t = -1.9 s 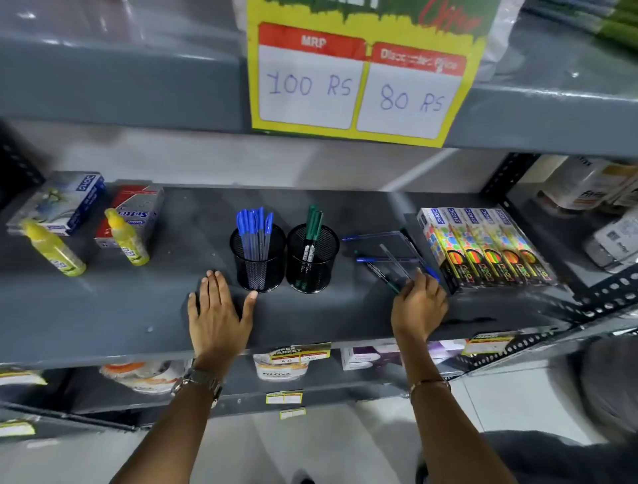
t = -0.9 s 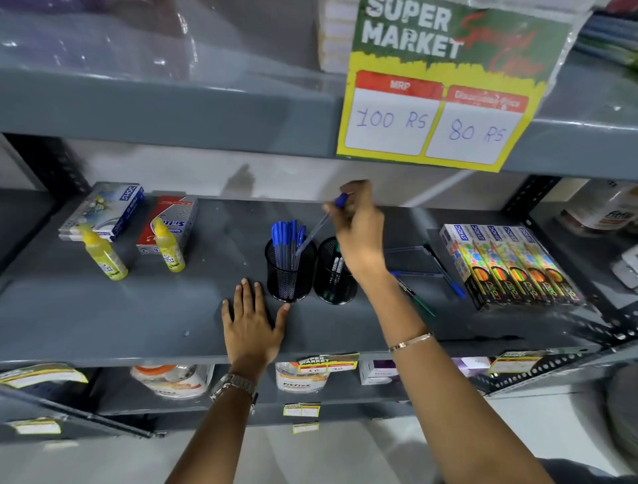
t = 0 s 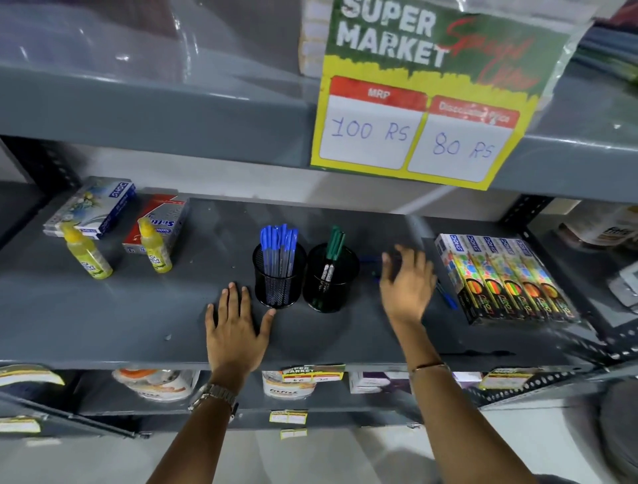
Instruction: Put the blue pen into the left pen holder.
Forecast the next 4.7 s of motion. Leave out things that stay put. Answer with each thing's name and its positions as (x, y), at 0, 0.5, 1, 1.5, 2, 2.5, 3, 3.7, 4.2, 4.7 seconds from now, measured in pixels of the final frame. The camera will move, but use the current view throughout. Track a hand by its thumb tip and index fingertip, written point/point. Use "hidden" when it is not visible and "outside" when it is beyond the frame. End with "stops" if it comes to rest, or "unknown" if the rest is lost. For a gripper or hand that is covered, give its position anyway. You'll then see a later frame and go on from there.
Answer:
blue ballpoint pen: (404, 284) (405, 284) (362, 205) (280, 253) hidden hidden hidden hidden hidden hidden
blue ballpoint pen: (442, 291) (442, 291) (442, 291) (442, 291) (442, 291) (432, 289) (421, 242) (274, 257) hidden hidden
blue ballpoint pen: (375, 259) (375, 259) (375, 259) (375, 259) (375, 259) (375, 259) (375, 259) (375, 259) (375, 259) (392, 257)
right hand: (387, 255)/(399, 250) (381, 286)/(385, 279) (366, 181)/(375, 191) (276, 237)/(286, 230) (367, 230)/(377, 226) (420, 312)/(431, 297) (423, 251)/(422, 235) (281, 241)/(280, 233) (349, 226)/(348, 210) (365, 262)/(371, 250)

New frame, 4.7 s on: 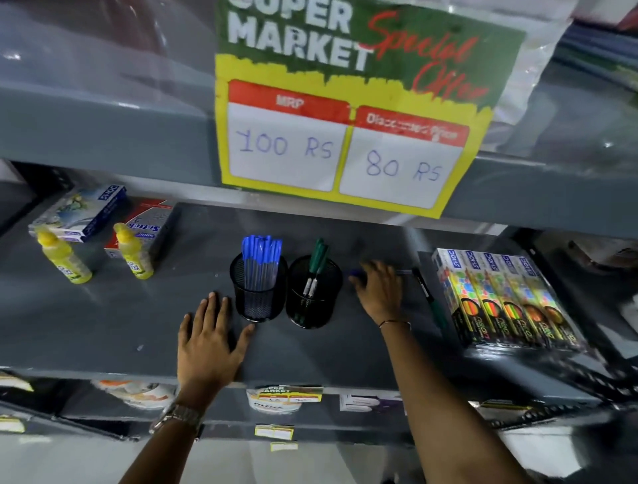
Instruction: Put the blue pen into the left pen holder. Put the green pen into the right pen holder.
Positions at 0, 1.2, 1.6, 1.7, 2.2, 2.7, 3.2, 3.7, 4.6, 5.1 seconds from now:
blue ballpoint pen: (381, 272) (257, 269) (257, 271) hidden hidden hidden hidden hidden hidden hidden
green-capped pen: (380, 328) (380, 328) (380, 328) (380, 328) (385, 321) (395, 290) (324, 271) (323, 277) (323, 277) hidden
green-capped pen: (429, 296) (429, 296) (429, 296) (429, 296) (429, 296) (429, 296) (429, 296) (429, 296) (378, 278) (326, 272)
right hand: (353, 276)/(362, 263) (261, 235)/(268, 235) (260, 245)/(267, 241) (275, 246)/(282, 240) (391, 346)/(401, 331) (399, 281)/(407, 265) (331, 253)/(338, 237) (364, 256)/(375, 246) (391, 261)/(401, 251) (332, 252)/(350, 245)

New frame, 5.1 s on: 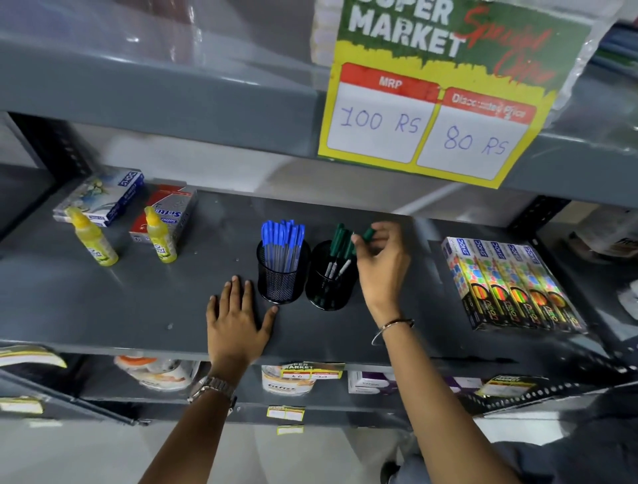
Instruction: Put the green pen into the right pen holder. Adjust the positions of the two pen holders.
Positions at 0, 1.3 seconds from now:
green-capped pen: (352, 253) (350, 272)
black mesh holder with green pens: (332, 277) (333, 294)
left hand: (272, 305)/(245, 280) (293, 303)/(269, 260)
right hand: (355, 235)/(372, 229) (320, 307)/(351, 278)

